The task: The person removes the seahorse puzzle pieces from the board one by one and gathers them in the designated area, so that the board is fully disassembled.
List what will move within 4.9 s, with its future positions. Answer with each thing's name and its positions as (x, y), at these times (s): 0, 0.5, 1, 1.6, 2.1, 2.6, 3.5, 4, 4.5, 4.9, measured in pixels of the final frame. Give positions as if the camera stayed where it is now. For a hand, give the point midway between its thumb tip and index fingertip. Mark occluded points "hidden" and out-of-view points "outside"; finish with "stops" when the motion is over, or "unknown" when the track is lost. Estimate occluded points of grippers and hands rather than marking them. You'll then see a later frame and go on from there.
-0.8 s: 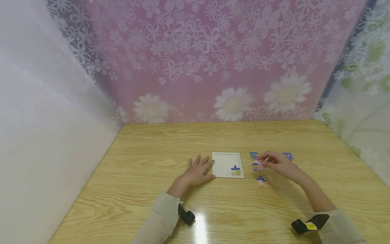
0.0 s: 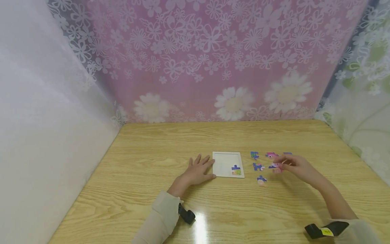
pink and blue puzzle piece: (276, 167) (280, 172) (283, 177) (282, 182) stops
right hand: (280, 163) (284, 167) (287, 171) (286, 176) (285, 178) (284, 178) (284, 179) (285, 177) (283, 172) (272, 167)

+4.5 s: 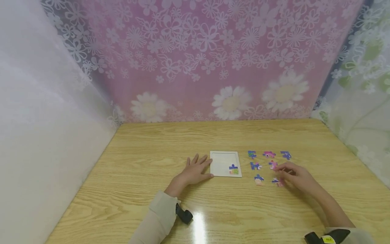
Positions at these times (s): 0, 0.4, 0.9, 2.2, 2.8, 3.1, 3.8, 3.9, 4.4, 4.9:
right hand: (280, 171) (269, 166) (251, 160) (236, 165) stops

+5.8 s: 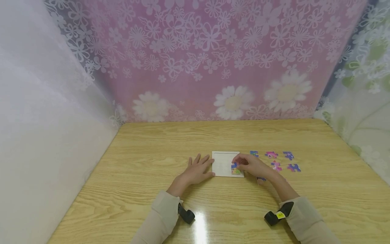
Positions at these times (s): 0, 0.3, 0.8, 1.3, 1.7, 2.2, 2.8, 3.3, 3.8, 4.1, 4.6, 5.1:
blue and yellow-green puzzle piece: (236, 168) (241, 165) (257, 162) (273, 163) (285, 166) (294, 172) (301, 179) stops
right hand: (239, 164) (243, 160) (259, 158) (275, 157) (288, 160) (297, 165) (305, 171) (304, 173) stops

